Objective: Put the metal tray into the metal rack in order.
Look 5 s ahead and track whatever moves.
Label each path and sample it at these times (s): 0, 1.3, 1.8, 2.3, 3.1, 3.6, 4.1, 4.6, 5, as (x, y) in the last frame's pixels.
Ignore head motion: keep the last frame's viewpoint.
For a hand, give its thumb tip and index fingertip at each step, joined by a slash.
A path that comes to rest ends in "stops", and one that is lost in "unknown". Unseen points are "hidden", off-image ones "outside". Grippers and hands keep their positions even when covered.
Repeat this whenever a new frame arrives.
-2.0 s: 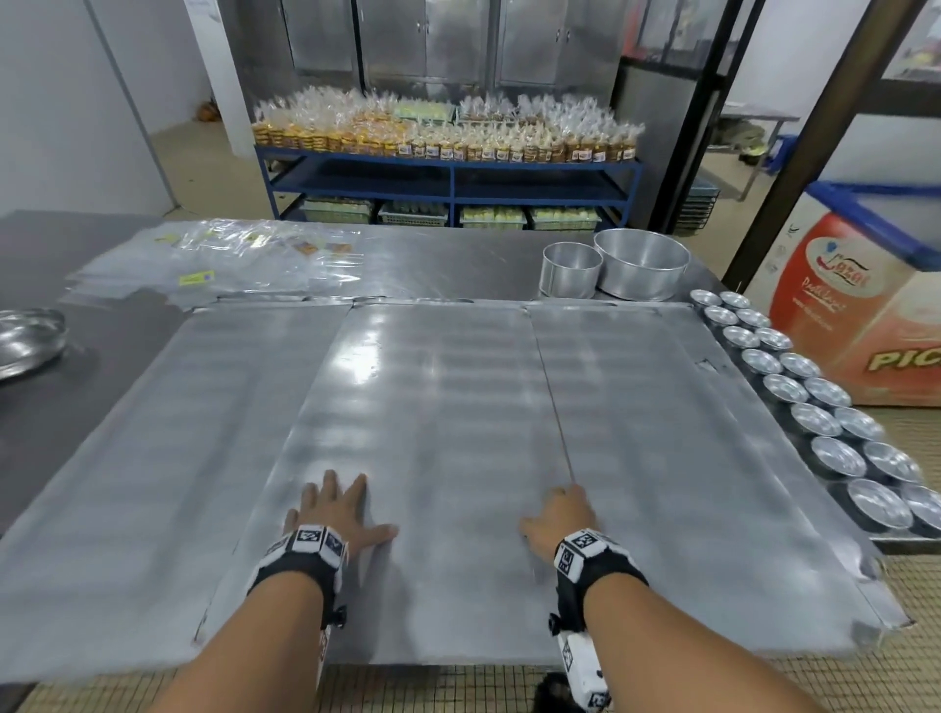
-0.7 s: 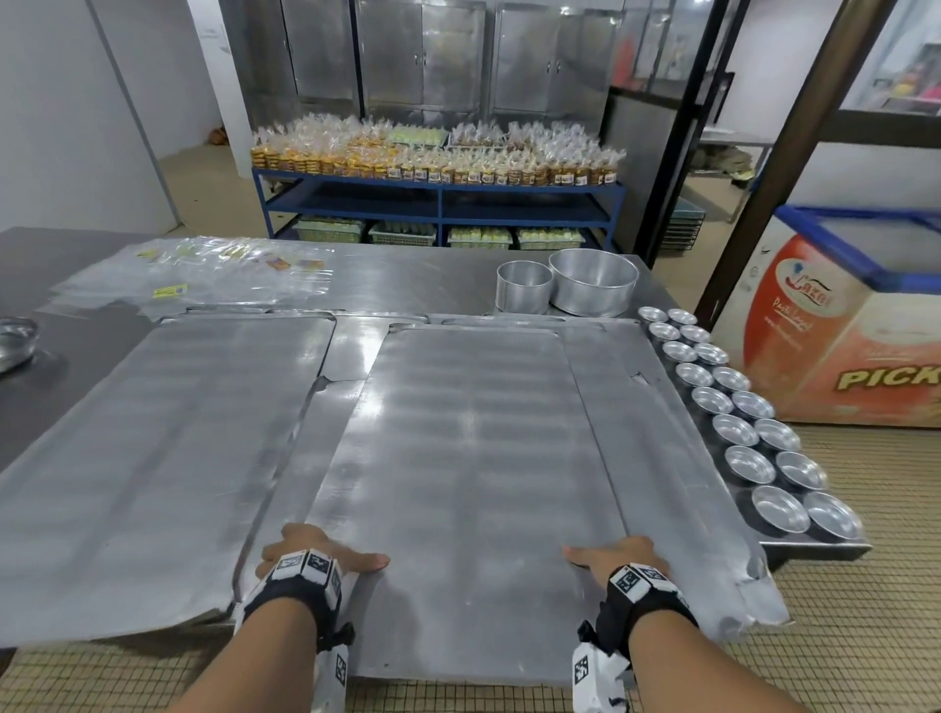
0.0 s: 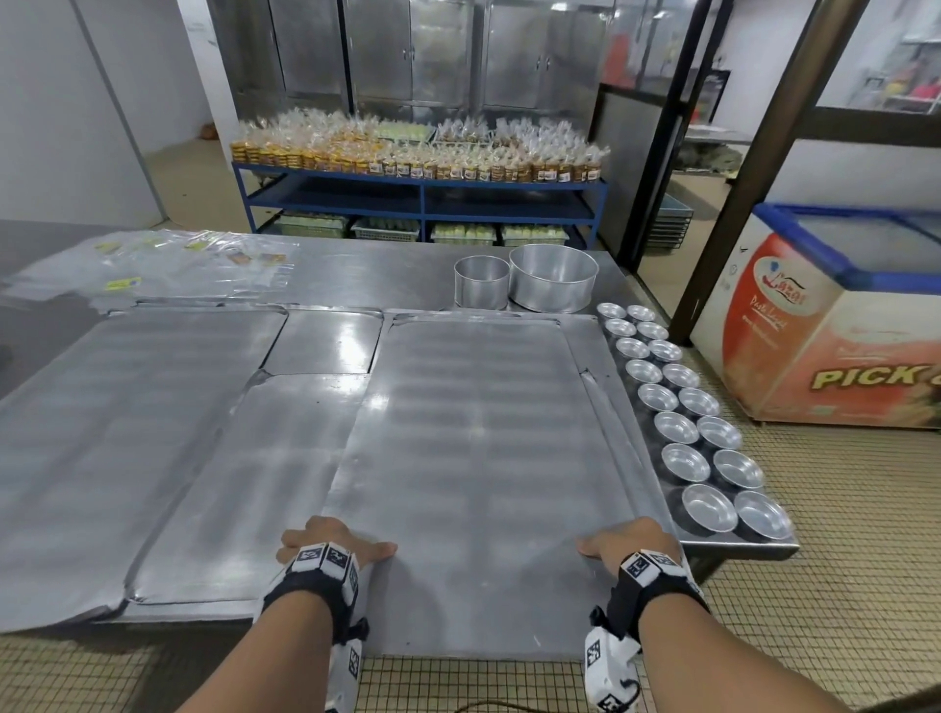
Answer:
flat metal baking tray: (485, 448) (476, 442) (444, 453) (410, 464) (405, 456) (332, 477) (326, 558) outside outside
left hand: (397, 536)/(315, 539) (392, 512)/(330, 535) unknown
right hand: (574, 552)/(605, 555) (579, 529)/(613, 529) unknown

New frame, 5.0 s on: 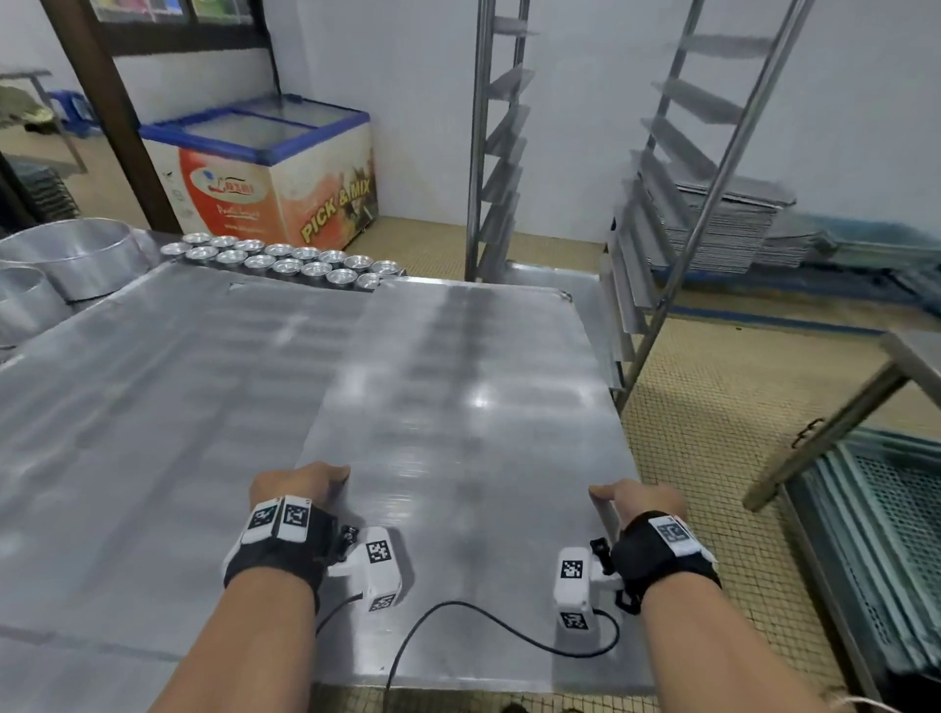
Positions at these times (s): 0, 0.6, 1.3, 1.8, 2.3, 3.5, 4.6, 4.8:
flat metal baking tray: (470, 438) (580, 408) (612, 354) (582, 310) (571, 291) (571, 261) (569, 254) (571, 247)
left hand: (355, 469)/(323, 495) (457, 430)/(436, 440) (500, 396)/(477, 410) (496, 351)/(471, 362) (499, 332)/(477, 346) (507, 316)/(476, 311) (518, 365)/(517, 336) (520, 353)/(519, 326)
right hand: (595, 494)/(622, 502) (673, 480)/(702, 500) (677, 415)/(696, 432) (639, 382)/(658, 391) (621, 367)/(647, 382) (618, 330)/(636, 339) (625, 400)/(598, 363) (624, 380)/(598, 352)

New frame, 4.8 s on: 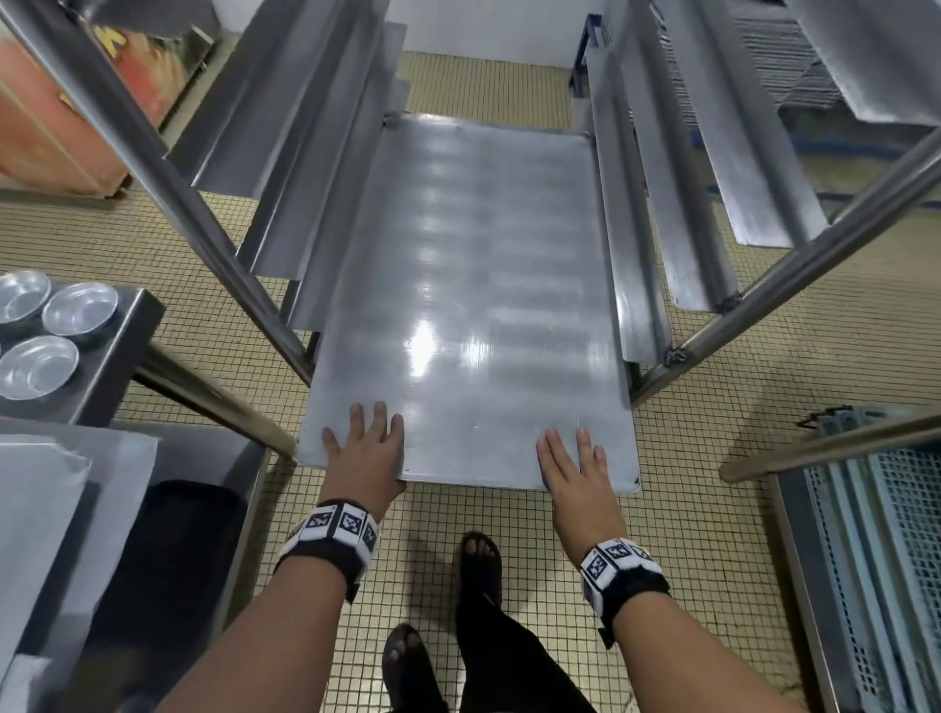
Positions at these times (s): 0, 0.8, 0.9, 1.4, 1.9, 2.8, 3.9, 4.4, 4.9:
flat metal baking tray: (482, 279) (496, 188) (496, 185) (473, 208) (436, 288) stops
flat metal baking tray: (32, 522) (32, 522) (32, 522) (32, 522) (32, 522) outside outside outside outside
left hand: (399, 482)/(395, 414) (417, 378)/(410, 317) (418, 372)/(411, 312) (395, 412)/(394, 353) (67, 605)/(73, 579) outside outside outside unknown
right hand: (594, 526)/(548, 450) (577, 393)/(544, 333) (578, 388)/(544, 330) (538, 414)/(539, 350) (248, 500)/(269, 482) outside outside unknown

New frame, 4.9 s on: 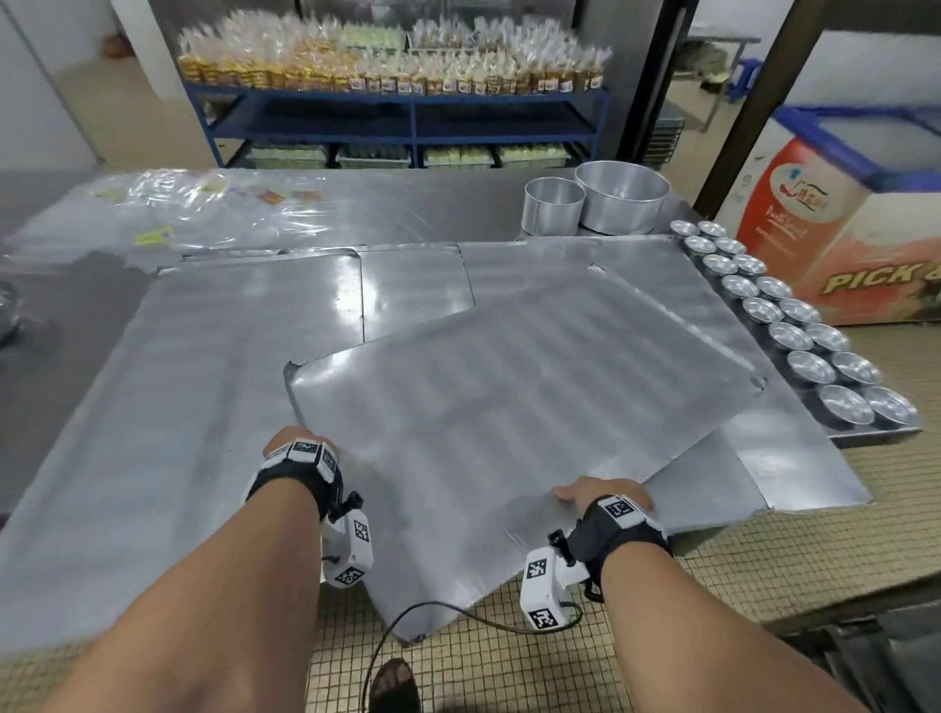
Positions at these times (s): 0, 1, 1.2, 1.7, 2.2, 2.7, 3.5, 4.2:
flat metal baking tray: (522, 412) (479, 444) (477, 444) (471, 448) (451, 466) (390, 505) (229, 491) (201, 436)
left hand: (314, 467)/(314, 456) (295, 437)/(283, 437) (330, 416)/(305, 410) (359, 425)/(315, 412) (321, 465)/(270, 461) (224, 563)/(143, 570) (44, 601)/outside (53, 528)/outside
right hand: (550, 486)/(585, 503) (544, 518)/(573, 505) (542, 530)/(576, 537) (534, 553)/(557, 579) (559, 543)/(578, 563) (507, 568)/(541, 571) (335, 542)/(370, 526) (300, 494)/(342, 457)

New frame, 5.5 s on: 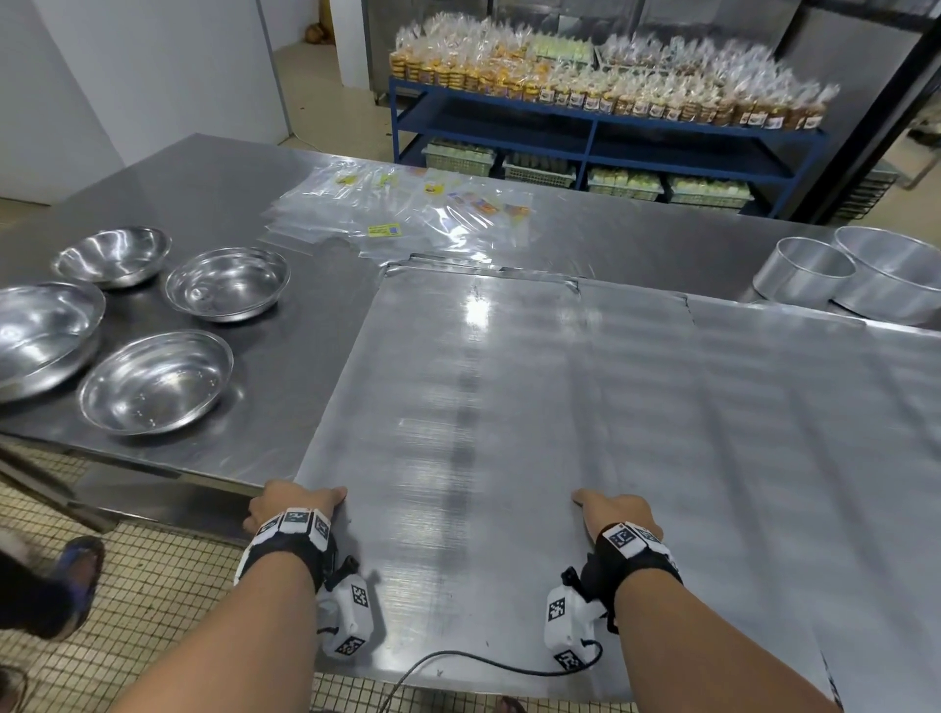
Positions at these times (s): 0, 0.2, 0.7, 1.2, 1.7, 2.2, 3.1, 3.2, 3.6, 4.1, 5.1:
flat metal baking tray: (463, 441) (478, 441) (516, 437) (500, 449) (698, 645) outside hidden hidden hidden hidden hidden
left hand: (353, 494)/(305, 507) (357, 483)/(319, 500) (370, 483)/(332, 504) (380, 437)/(351, 447) (519, 485)/(491, 475) outside/(752, 691) outside outside outside outside outside
right hand: (570, 496)/(597, 519) (581, 480)/(594, 506) (616, 487)/(635, 508) (640, 533)/(654, 562) outside unknown

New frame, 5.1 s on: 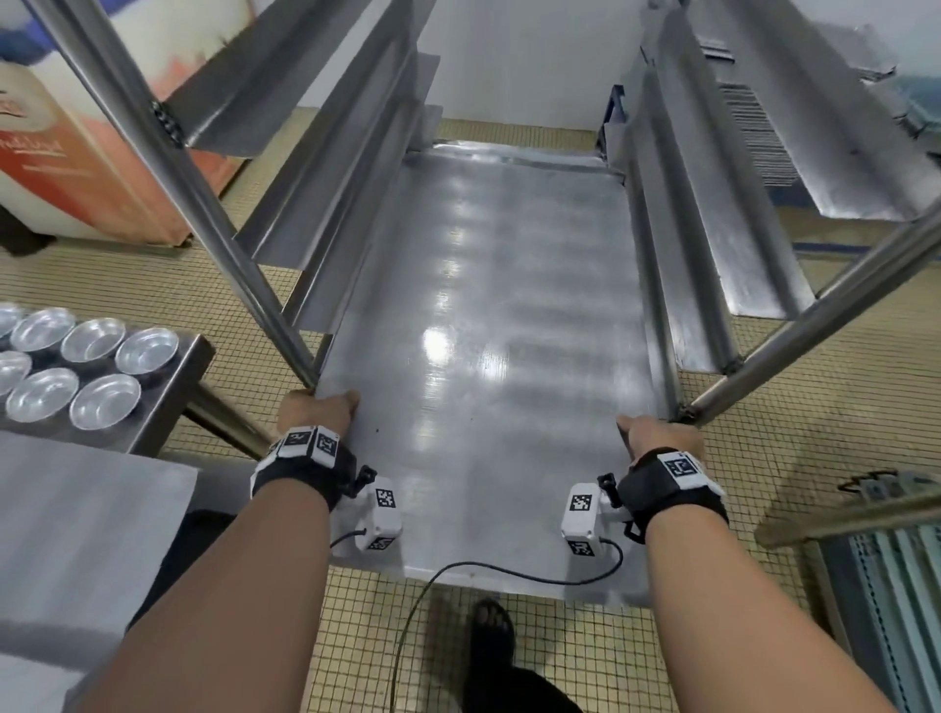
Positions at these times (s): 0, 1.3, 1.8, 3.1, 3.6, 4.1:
flat metal baking tray: (500, 338) (478, 361) (517, 259) (462, 356) hidden hidden
left hand: (355, 395)/(330, 405) (361, 514)/(377, 444) (393, 418)/(408, 357) outside outside outside
right hand: (621, 420)/(653, 433) (585, 546)/(576, 473) (575, 438)/(580, 375) (254, 611)/(271, 581) outside outside

